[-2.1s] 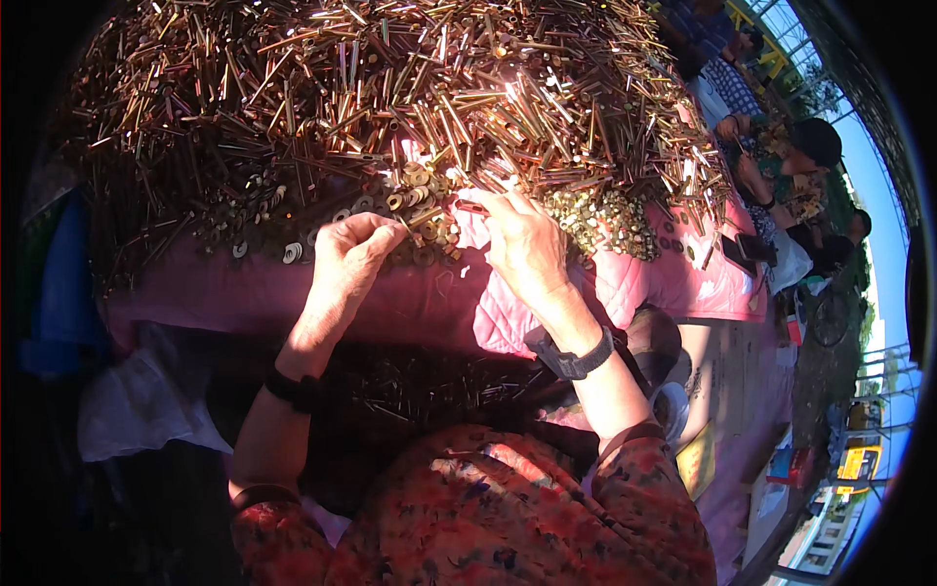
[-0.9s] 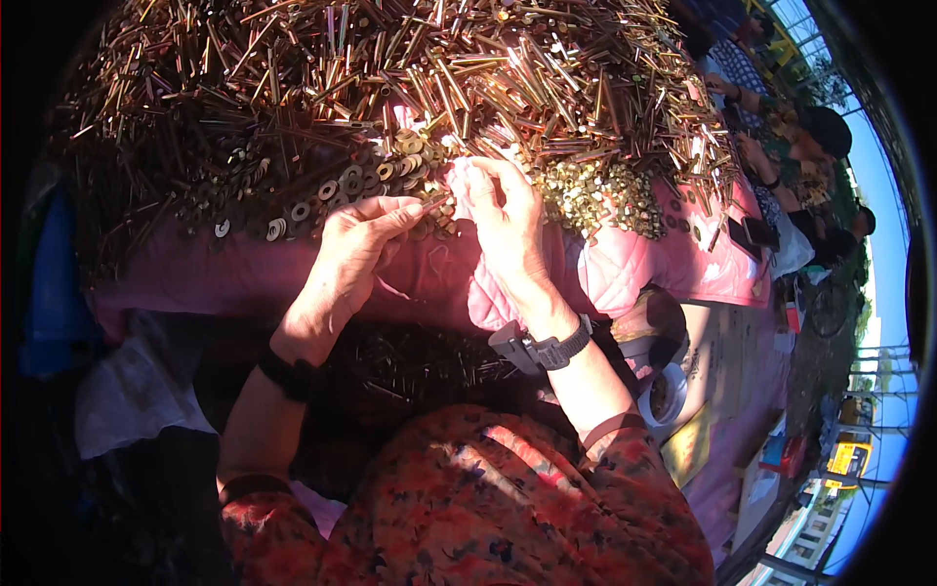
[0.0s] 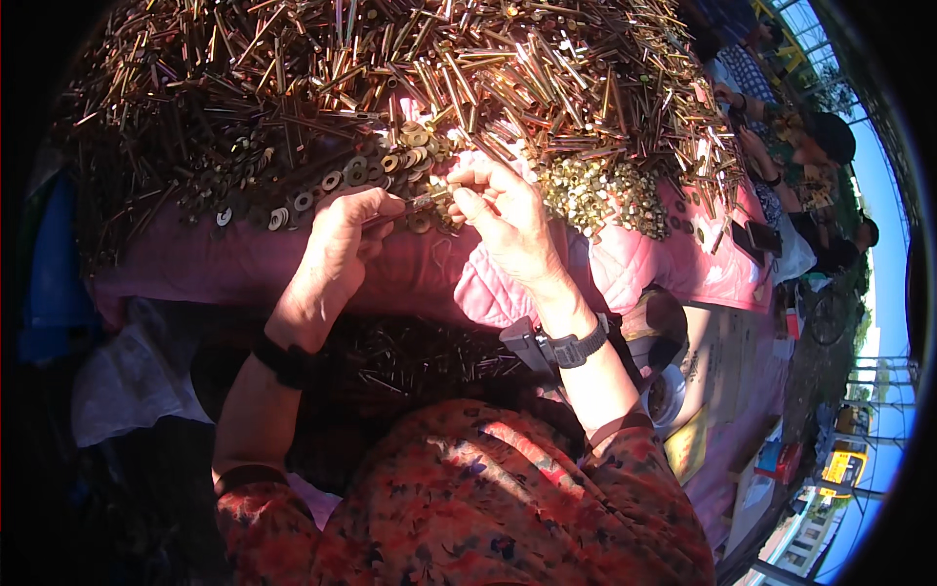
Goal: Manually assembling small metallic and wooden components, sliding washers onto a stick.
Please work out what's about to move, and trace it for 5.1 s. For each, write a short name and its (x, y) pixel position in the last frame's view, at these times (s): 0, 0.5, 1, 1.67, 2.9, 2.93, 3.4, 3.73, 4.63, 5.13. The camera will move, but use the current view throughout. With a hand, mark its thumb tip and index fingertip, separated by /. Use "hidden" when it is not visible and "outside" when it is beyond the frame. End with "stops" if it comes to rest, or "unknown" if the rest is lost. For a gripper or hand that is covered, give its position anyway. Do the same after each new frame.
brass-colored bolt: (419, 202) (423, 210) (424, 215) (425, 221) hidden hidden hidden hidden hidden hidden
copper-colored metal sleeve: (423, 201) (426, 209) (427, 215) (428, 221) hidden hidden hidden hidden hidden hidden
brass-colored bolt: hidden hidden hidden hidden (350, 126) (348, 137) (443, 187) (436, 201) (410, 191) (422, 217)
copper-colored metal sleeve: hidden hidden hidden hidden hidden hidden hidden hidden (456, 185) (427, 218)
left hand: (388, 202)/(392, 209) (397, 204)/(396, 217) (397, 205)/(395, 216) (401, 214)/(403, 221) (349, 155)/(340, 147) (355, 156)/(346, 152) (421, 198)/(435, 209) (419, 205)/(426, 208) (388, 190)/(389, 194) (417, 204)/(422, 227)
right hand: (461, 190)/(455, 181) (457, 205)/(452, 201) (454, 200)/(454, 218) (445, 215)/(461, 210) (464, 190)/(466, 185) (464, 187)/(465, 183) (479, 167)/(474, 167) (458, 198)/(460, 177) (486, 195)/(475, 175) (446, 230)/(444, 216)

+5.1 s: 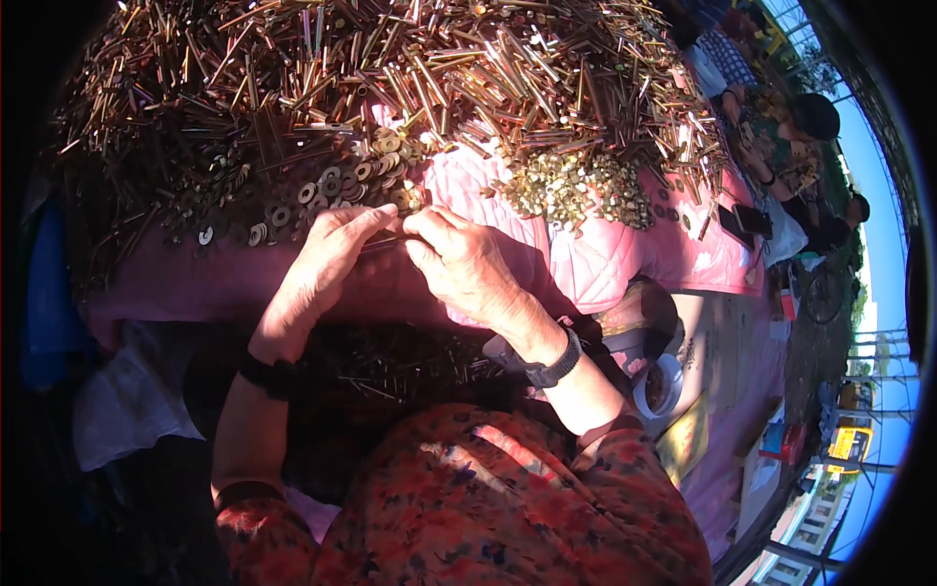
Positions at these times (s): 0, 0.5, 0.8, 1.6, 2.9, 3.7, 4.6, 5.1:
left hand: (389, 212)/(396, 234) (373, 215)/(372, 219) (371, 216)/(369, 223) (369, 212)/(363, 221) (373, 225)/(373, 232) (298, 161)/(306, 144) (343, 193)/(344, 183) (369, 195)/(372, 186)
right hand: (419, 235)/(417, 221) (484, 188)/(484, 175) (437, 207)/(442, 195) (432, 210)/(430, 202) (416, 231)/(432, 215) (398, 174)/(405, 160) (423, 169)/(422, 171) (423, 172)/(425, 166)

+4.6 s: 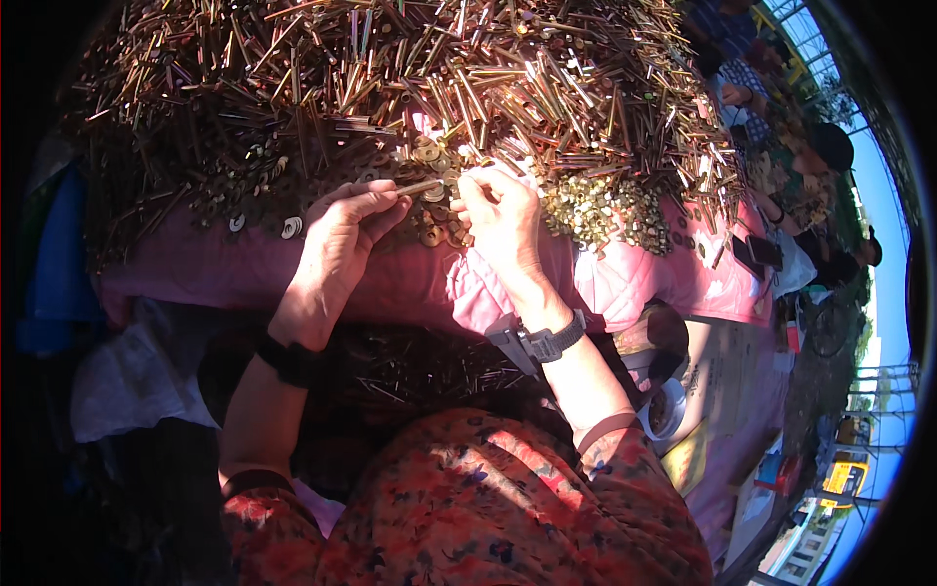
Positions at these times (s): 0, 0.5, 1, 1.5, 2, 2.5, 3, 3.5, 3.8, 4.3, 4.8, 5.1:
brass-colored bolt: (417, 188) (435, 190) (434, 191) (434, 187) (432, 186) (418, 180) (410, 174) (408, 168) (414, 174) (421, 176) (427, 183) (436, 176)
left hand: (384, 196)/(386, 186) (409, 201)/(412, 193) (412, 204)/(420, 201) (413, 200)/(418, 201) (412, 199)/(417, 207) (399, 193)/(403, 200) (390, 188)/(391, 196) (385, 183)/(386, 188) (394, 191)/(394, 194) (396, 189)/(398, 192) (394, 196)/(397, 200) (404, 186)/(405, 195)
right hand: (463, 182)/(461, 183) (463, 185)/(466, 179) (463, 181)/(466, 180) (460, 176)/(466, 175) (450, 179)/(457, 171) (463, 137)/(469, 121) (478, 173)/(482, 163) (492, 161)/(495, 156) (476, 150)/(488, 147) (475, 133)/(483, 144) (467, 163)/(467, 172) (487, 164)/(477, 168)

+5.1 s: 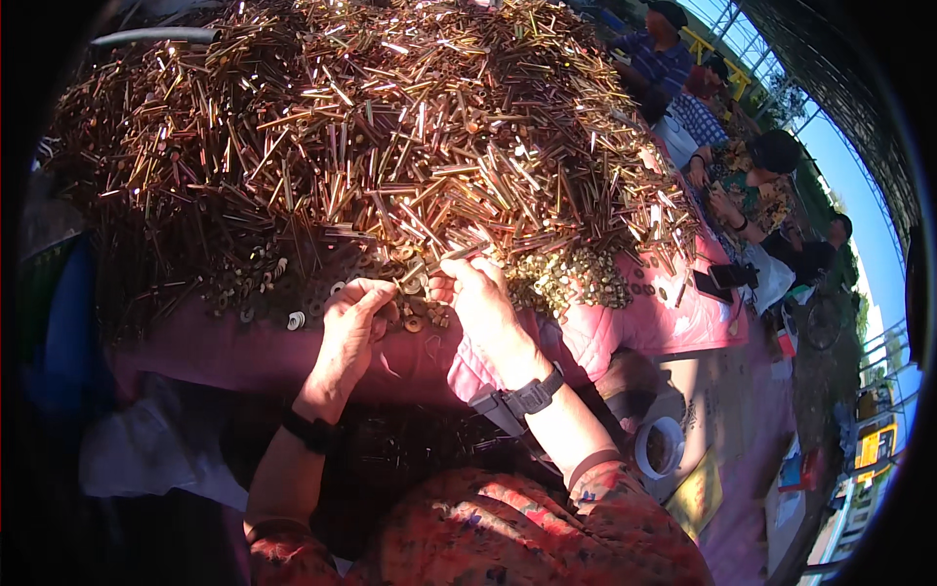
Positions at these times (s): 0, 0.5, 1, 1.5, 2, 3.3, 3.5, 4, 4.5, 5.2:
brass-colored bolt: (410, 274) (405, 297) (417, 286) (427, 303) (424, 312) (427, 333) (426, 325) (423, 322) (422, 325) (429, 333)
copper-colored metal sleeve: (460, 253) (439, 284) (420, 284) (430, 302) (427, 312) (429, 333) (429, 325) (425, 322) (425, 323) (432, 333)
left hand: (385, 285)/(387, 292) (389, 290)/(394, 285) (398, 295)/(403, 309) (404, 306)/(407, 314) (404, 314)/(402, 320) (407, 330)/(409, 335) (408, 326)/(405, 330) (400, 319)/(401, 323) (402, 321)/(396, 324) (409, 328)/(404, 333)
right hand: (449, 259)/(442, 263) (419, 298)/(411, 303) (480, 294)/(479, 287) (454, 302)/(446, 288) (447, 308)/(444, 299) (439, 327)/(437, 328) (442, 326)/(442, 318) (441, 327)/(439, 315) (447, 325)/(445, 315) (440, 319)/(444, 336)

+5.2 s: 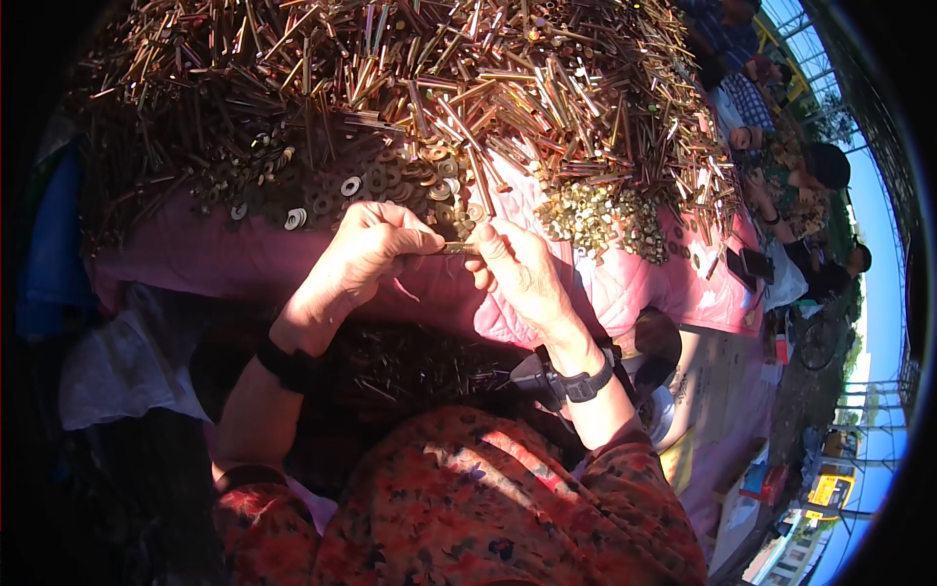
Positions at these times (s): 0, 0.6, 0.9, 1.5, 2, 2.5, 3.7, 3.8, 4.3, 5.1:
brass-colored bolt: (457, 248) (432, 343) hidden hidden hidden hidden hidden hidden hidden hidden
copper-colored metal sleeve: (460, 248) (432, 343) hidden hidden hidden hidden hidden hidden hidden hidden
brass-colored bolt: hidden hidden hidden (417, 187) (455, 199) (431, 171) (452, 178) (453, 179) (433, 206) (446, 216)
copper-colored metal sleeve: hidden hidden hidden hidden hidden hidden (500, 181) (497, 185) (482, 210) (456, 220)
left hand: (437, 238)/(430, 243) (410, 212)/(398, 211) (315, 146)/(304, 128) (389, 184)/(388, 180) (431, 204)/(435, 192) (405, 187)/(418, 178) (424, 181)/(431, 189) (428, 183)/(435, 187) (415, 187)/(423, 189) (418, 198)/(415, 203)
right hand: (475, 233)/(474, 254) (492, 217)/(497, 227) (476, 216)/(477, 205) (476, 192)/(484, 196) (478, 200)/(487, 199) (504, 184)/(507, 164) (528, 199)/(522, 178) (526, 201)/(518, 176) (521, 222)/(514, 204) (484, 242)/(485, 225)

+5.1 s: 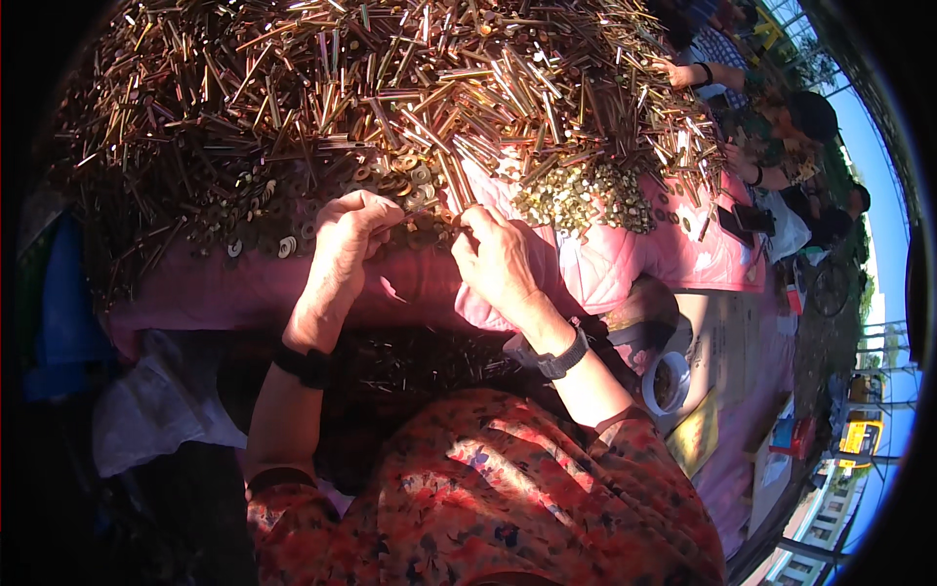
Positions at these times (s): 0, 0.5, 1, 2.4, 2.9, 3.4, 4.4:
brass-colored bolt: (422, 221) (434, 225) (439, 231) hidden hidden hidden hidden
brass-colored bolt: hidden hidden hidden hidden (411, 161) (413, 175) (445, 213)
left hand: (392, 210)/(389, 215) (403, 222)/(395, 228) (413, 226)/(406, 229) (425, 194)/(424, 198) (397, 180)/(405, 187) (394, 188)/(401, 206) (424, 220)/(430, 243)
right hand: (464, 238)/(463, 223) (465, 224)/(462, 209) (452, 223)/(455, 227) (470, 198)/(478, 191) (509, 206)/(513, 193) (515, 208)/(518, 192) (464, 211)/(464, 191)

